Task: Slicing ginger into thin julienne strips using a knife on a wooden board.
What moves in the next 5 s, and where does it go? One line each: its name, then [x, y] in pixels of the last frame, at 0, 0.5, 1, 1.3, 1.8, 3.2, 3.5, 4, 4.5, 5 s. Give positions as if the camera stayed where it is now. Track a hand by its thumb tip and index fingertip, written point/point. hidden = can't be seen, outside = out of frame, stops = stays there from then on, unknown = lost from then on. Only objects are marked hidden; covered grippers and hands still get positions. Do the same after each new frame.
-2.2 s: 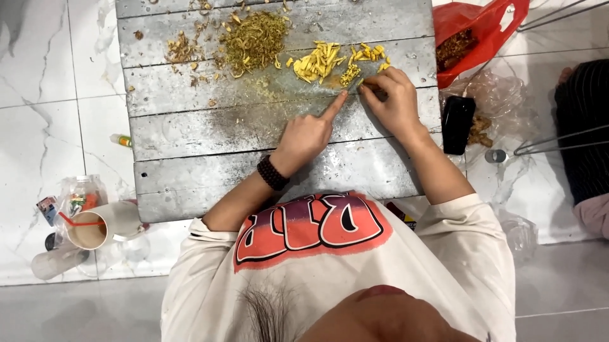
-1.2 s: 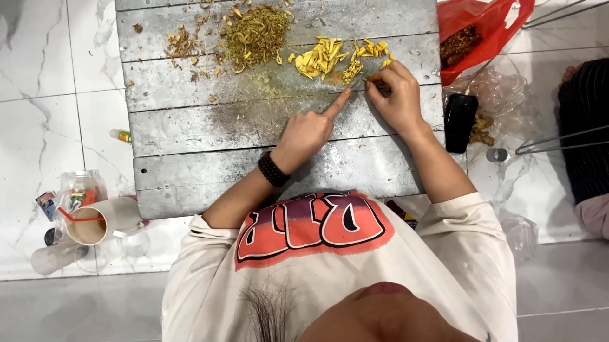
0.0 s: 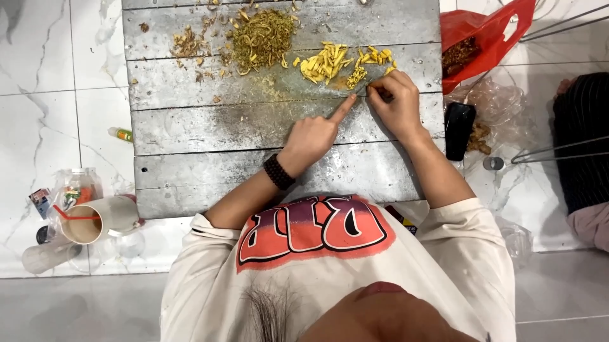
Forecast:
right hand: [371, 90]/[372, 88] [371, 90]/[372, 89] [371, 90]/[372, 89] [370, 92]/[370, 88] [370, 95]/[370, 89] [370, 99]/[367, 92] [377, 90]/[374, 84] [367, 99]/[365, 84] [370, 99]/[362, 86] [386, 76]/[387, 70]

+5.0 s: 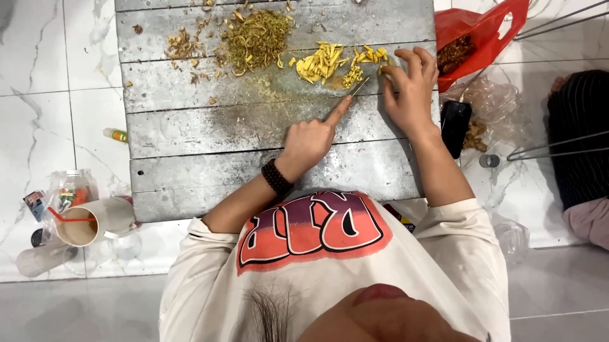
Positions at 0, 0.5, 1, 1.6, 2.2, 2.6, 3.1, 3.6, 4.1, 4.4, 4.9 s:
small yellow ginger slice: [383, 69] [388, 69] [393, 68] [380, 79] [376, 79] [370, 85] [369, 87] [369, 87] [367, 87] stops
right hand: [383, 77]/[384, 71] [382, 75]/[387, 76] [389, 76]/[390, 75] [379, 86]/[380, 81] [378, 85]/[376, 80] [378, 91]/[372, 83] [372, 95]/[370, 89] [372, 96]/[370, 92] [370, 96]/[369, 92] [368, 98]/[364, 89] [368, 99]/[364, 89]

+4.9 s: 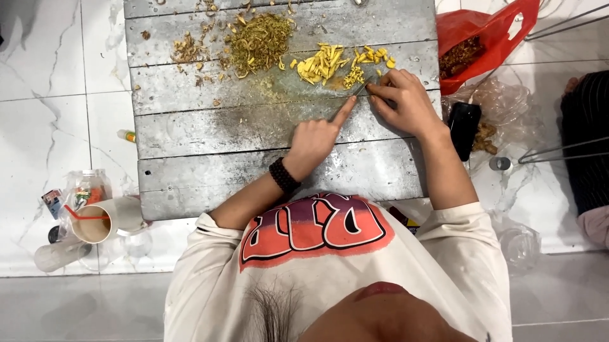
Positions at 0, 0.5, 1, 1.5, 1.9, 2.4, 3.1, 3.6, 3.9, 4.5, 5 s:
right hand: [372, 100]/[368, 90] [372, 99]/[368, 91] [372, 100]/[369, 92] [372, 99]/[369, 91] [372, 99]/[369, 91] [373, 99]/[371, 92] [379, 89]/[381, 85] [375, 93]/[375, 89] [373, 96]/[374, 90] stops

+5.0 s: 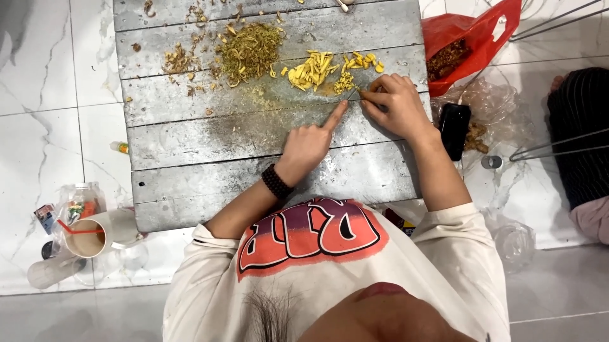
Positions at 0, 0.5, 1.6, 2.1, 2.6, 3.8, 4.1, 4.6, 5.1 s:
right hand: [363, 103]/[362, 96] [364, 103]/[362, 97] [365, 103]/[363, 97] [364, 104]/[362, 97] [364, 104]/[361, 96] [364, 103]/[362, 97] [364, 104]/[363, 97] [364, 103]/[363, 97] [387, 83]/[386, 72]

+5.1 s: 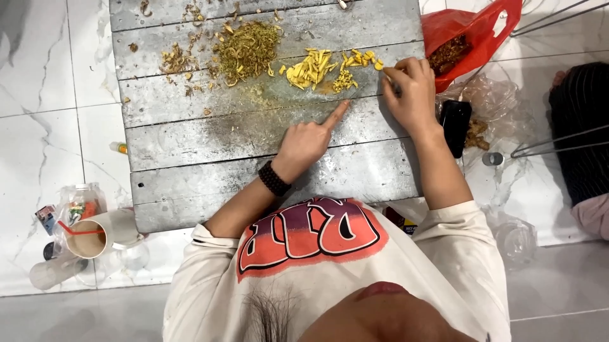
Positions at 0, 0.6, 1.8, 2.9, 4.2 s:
knife with orange handle: [347, 99] [345, 96] [344, 95] [337, 102] [350, 75]
rounded yellow ginger slice: [379, 66] [367, 85] [362, 88] [360, 93] [357, 86]
left hand: [324, 124]/[342, 96] [322, 123]/[338, 94] [321, 124]/[338, 94] [330, 116]/[330, 85] [354, 93]/[356, 90]
right hand: [386, 80]/[385, 69] [368, 92]/[366, 83] [367, 88]/[368, 83] [357, 101]/[359, 89] [364, 96]/[363, 87]

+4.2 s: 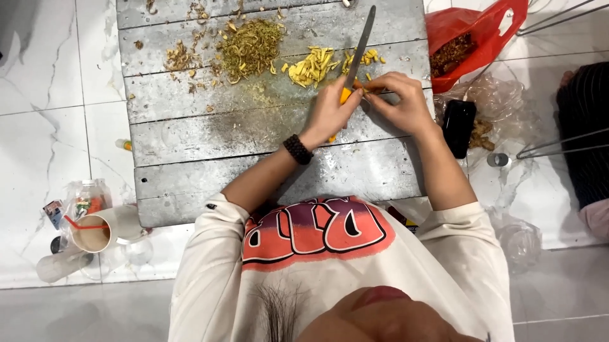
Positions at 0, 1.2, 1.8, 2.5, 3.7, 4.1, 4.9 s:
knife with orange handle: [352, 75] [331, 89] [338, 90] [348, 100] [345, 103] [343, 111] [347, 112]
rounded yellow ginger slice: [359, 85] [341, 100] [345, 100] [364, 87] stops
left hand: [356, 93]/[358, 89] [332, 110]/[343, 102] [339, 112]/[347, 100] [332, 126]/[346, 99] [340, 120]/[348, 104] [336, 128]/[343, 114] [340, 127]/[347, 113]
right hand: [367, 95]/[366, 87] [339, 122]/[354, 121] [341, 117]/[343, 113] [370, 93]/[368, 86] [367, 92]/[369, 91] stops

